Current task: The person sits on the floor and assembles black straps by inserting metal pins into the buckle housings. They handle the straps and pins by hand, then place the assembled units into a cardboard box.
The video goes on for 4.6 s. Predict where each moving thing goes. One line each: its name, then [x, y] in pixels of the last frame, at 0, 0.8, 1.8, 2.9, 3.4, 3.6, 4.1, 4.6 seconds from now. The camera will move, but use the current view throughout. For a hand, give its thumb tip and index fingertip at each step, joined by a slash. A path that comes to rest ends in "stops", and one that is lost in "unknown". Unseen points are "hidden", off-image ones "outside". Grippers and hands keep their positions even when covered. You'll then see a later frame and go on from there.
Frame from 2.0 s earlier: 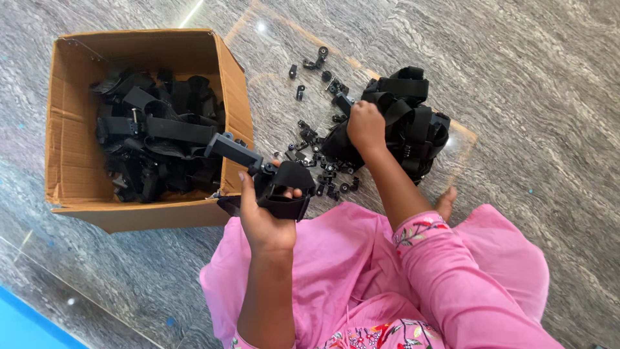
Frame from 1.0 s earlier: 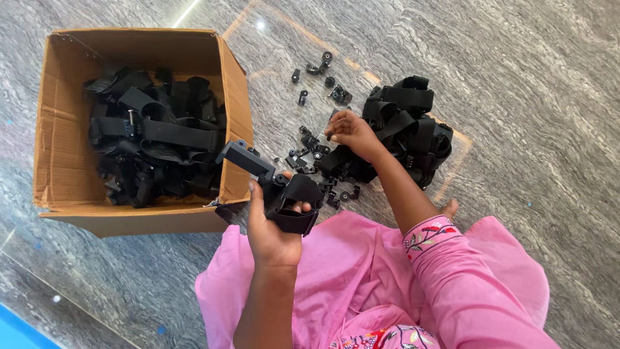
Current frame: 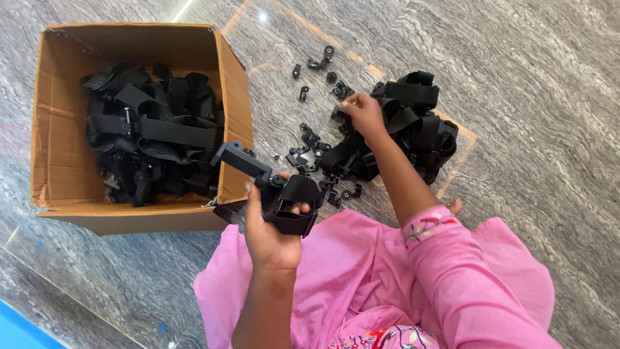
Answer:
black strap with phone clamp mount: [281, 194] [285, 192] [283, 199] [319, 203] [339, 224] [312, 215] stops
metal screw pin with black knob: hidden hidden [311, 138] [399, 205] [400, 207] [388, 200] [373, 211] [368, 214]
left hand: [245, 184]/[277, 174] [252, 182]/[282, 174] [239, 180]/[264, 170] [320, 170]/[302, 180] [339, 177]/[325, 169] [378, 209]/[382, 194] [376, 214]/[376, 205] [368, 207]/[366, 197]
right hand: [344, 104]/[346, 104] [337, 95]/[332, 93] [322, 137]/[327, 134] [407, 195]/[405, 203] [405, 199]/[404, 205] [390, 199]/[390, 206] [381, 216]/[373, 209] [394, 226]/[379, 209]

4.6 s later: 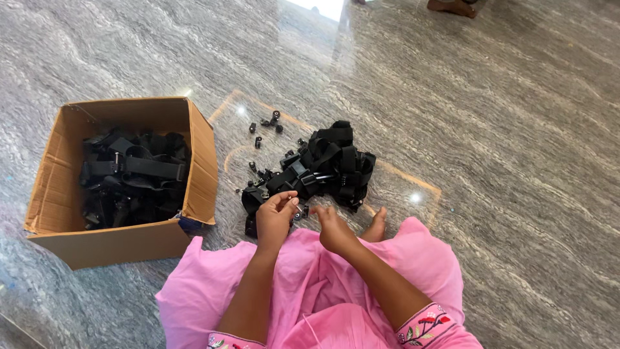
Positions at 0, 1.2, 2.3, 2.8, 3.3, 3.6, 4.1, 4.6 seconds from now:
metal screw pin with black knob: [297, 206] [310, 199] [318, 199] [314, 199] [310, 198] stops
left hand: [296, 199]/[296, 193] [299, 197]/[297, 193] [303, 200]/[308, 196] [309, 205]/[309, 195] [307, 202]/[306, 193] [305, 201]/[305, 196] [307, 205]/[308, 197] [305, 203]/[300, 192]
right hand: [327, 226]/[313, 212] [325, 198]/[321, 191] [319, 205]/[324, 192] [323, 202]/[321, 196] [317, 204]/[315, 198] [313, 204]/[313, 204] [317, 204]/[312, 213] [317, 206]/[311, 216]

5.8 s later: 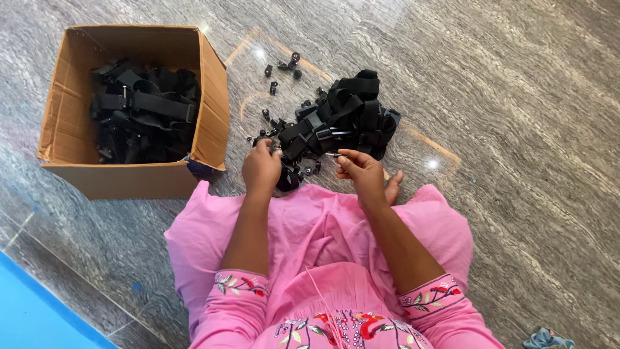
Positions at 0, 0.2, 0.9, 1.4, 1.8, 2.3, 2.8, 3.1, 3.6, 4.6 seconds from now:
black strap with phone clamp mount: [284, 175] [277, 161] [325, 166] [332, 179] [327, 186] [322, 189] [313, 189] stops
metal screw pin with black knob: [333, 155] [332, 157] [350, 140] [363, 137] [361, 142] [349, 157] [330, 166] [329, 169] [328, 175] [320, 180]
left hand: [281, 153]/[270, 143] [285, 173]/[278, 159] [315, 171]/[321, 157] [326, 175]/[325, 154] [329, 186]/[334, 174] [318, 164]/[334, 169] [298, 161]/[323, 158] [296, 164]/[323, 157] [302, 158]/[322, 160] [304, 158]/[318, 167]
right hand: [343, 158]/[340, 151] [341, 160]/[338, 154] [358, 146]/[355, 140] [365, 142]/[366, 132] [366, 147]/[366, 136] [355, 162]/[357, 151] [339, 171]/[335, 161] [338, 176]/[342, 172] [337, 179]/[340, 176] [321, 190]/[330, 182]

